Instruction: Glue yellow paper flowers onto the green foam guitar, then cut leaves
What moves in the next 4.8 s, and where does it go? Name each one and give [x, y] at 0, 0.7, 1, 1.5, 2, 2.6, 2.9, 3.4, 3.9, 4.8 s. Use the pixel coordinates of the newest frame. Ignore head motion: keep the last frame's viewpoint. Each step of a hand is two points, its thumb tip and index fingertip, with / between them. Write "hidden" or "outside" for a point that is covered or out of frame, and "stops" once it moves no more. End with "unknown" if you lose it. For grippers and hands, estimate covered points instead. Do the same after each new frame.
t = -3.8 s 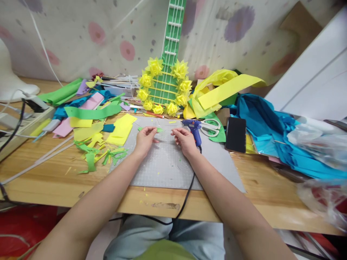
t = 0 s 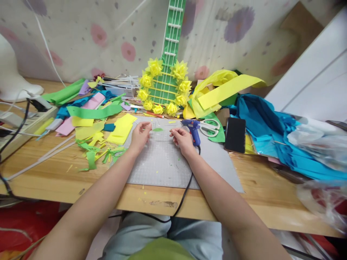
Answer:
small green paper leaf: [158, 130] [156, 132] [157, 133] [158, 133] [157, 133] [158, 133] [165, 132] stops
left hand: [152, 124]/[151, 125] [154, 125]/[152, 126] [157, 129]/[153, 127] [159, 132]/[153, 127] [159, 132]/[153, 128] [160, 138]/[159, 130] [164, 136]/[167, 128] [156, 121]/[156, 119] [142, 125]/[137, 127] [142, 126]/[139, 126]

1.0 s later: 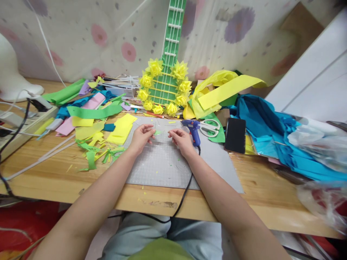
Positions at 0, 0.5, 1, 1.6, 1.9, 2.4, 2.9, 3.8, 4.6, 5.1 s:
small green paper leaf: [157, 133] [158, 133] [157, 133] [158, 134] [165, 133] stops
small green paper leaf: hidden hidden hidden hidden hidden hidden [141, 129] [143, 127] [146, 124] [154, 128]
left hand: [157, 129]/[153, 127] [159, 132]/[153, 127] [159, 132]/[153, 128] [160, 138]/[159, 130] [164, 136]/[167, 128] [157, 121]/[156, 119] [142, 125]/[137, 127] [142, 126]/[139, 126] [148, 126]/[144, 122] [154, 131]/[152, 129]
right hand: [169, 131]/[170, 134] [168, 131]/[169, 134] [168, 132]/[169, 136] [175, 129]/[176, 132] [177, 129]/[177, 132] unknown

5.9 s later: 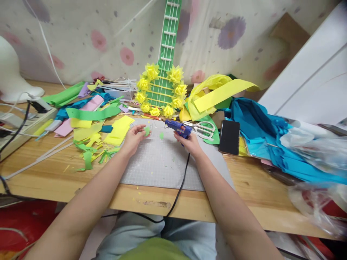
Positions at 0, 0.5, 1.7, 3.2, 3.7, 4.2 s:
blue hot glue gun: [180, 129] [177, 129] [170, 134] [188, 127] stops
left hand: [148, 132]/[146, 127] [145, 130]/[141, 128] [154, 135]/[149, 135] [145, 129]/[144, 131] stops
right hand: [175, 135]/[174, 134] [172, 135]/[173, 136] [167, 139]/[168, 136] [183, 129]/[187, 133] [193, 116]/[200, 109] unknown

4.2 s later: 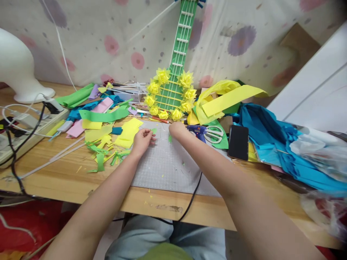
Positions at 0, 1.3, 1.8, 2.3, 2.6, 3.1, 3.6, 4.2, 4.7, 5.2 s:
small green paper leaf: [153, 131] [164, 140] [164, 141] [163, 142] [164, 142] [165, 136] [175, 137] [174, 135] [173, 135] [176, 138]
left hand: [153, 132]/[152, 132] [164, 141]/[160, 142] [164, 141]/[160, 142] [166, 138]/[164, 144] [167, 141]/[164, 145] [157, 131]/[156, 135] [159, 140]/[157, 138] [159, 139]/[158, 139] [158, 137]/[157, 136] [145, 131]/[145, 132]

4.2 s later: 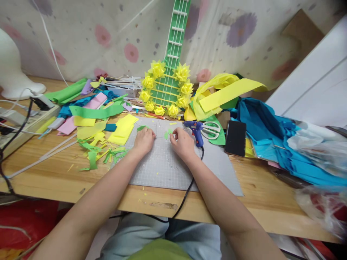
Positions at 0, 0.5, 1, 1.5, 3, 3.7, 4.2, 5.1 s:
blue hot glue gun: [196, 129] [196, 129] [196, 129] [196, 129] [188, 125] [181, 128] [187, 127] [175, 133]
small green paper leaf: hidden hidden [144, 127] [142, 127] [153, 130] [151, 130] [151, 132] [153, 132]
left hand: [155, 136]/[153, 136] [153, 134]/[152, 133] [140, 128]/[140, 128] [139, 128]/[137, 127] [153, 131]/[149, 130] stops
right hand: [171, 135]/[173, 134] [164, 140]/[163, 142] [168, 136]/[167, 135] [197, 144]/[207, 148] [183, 131]/[183, 131] [177, 132]/[177, 137] [181, 129]/[180, 135] [171, 137]/[171, 137]

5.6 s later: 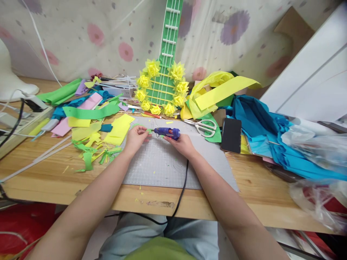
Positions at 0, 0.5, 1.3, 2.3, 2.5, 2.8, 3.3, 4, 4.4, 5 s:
blue hot glue gun: [169, 133] [168, 133] [192, 126] [193, 128] stops
small green paper leaf: [149, 131] [149, 131] [147, 129] [145, 128] [145, 128] [145, 128] [150, 133] [153, 137] stops
left hand: [151, 132]/[146, 130] [151, 131]/[146, 130] [147, 129]/[143, 128] [147, 129]/[142, 128] [147, 129]/[141, 128] [146, 129]/[141, 128] [153, 133]/[148, 132] [155, 137]/[151, 135] stops
right hand: [164, 138]/[165, 136] [164, 137]/[165, 136] [186, 127]/[190, 130] [158, 136]/[157, 137] unknown

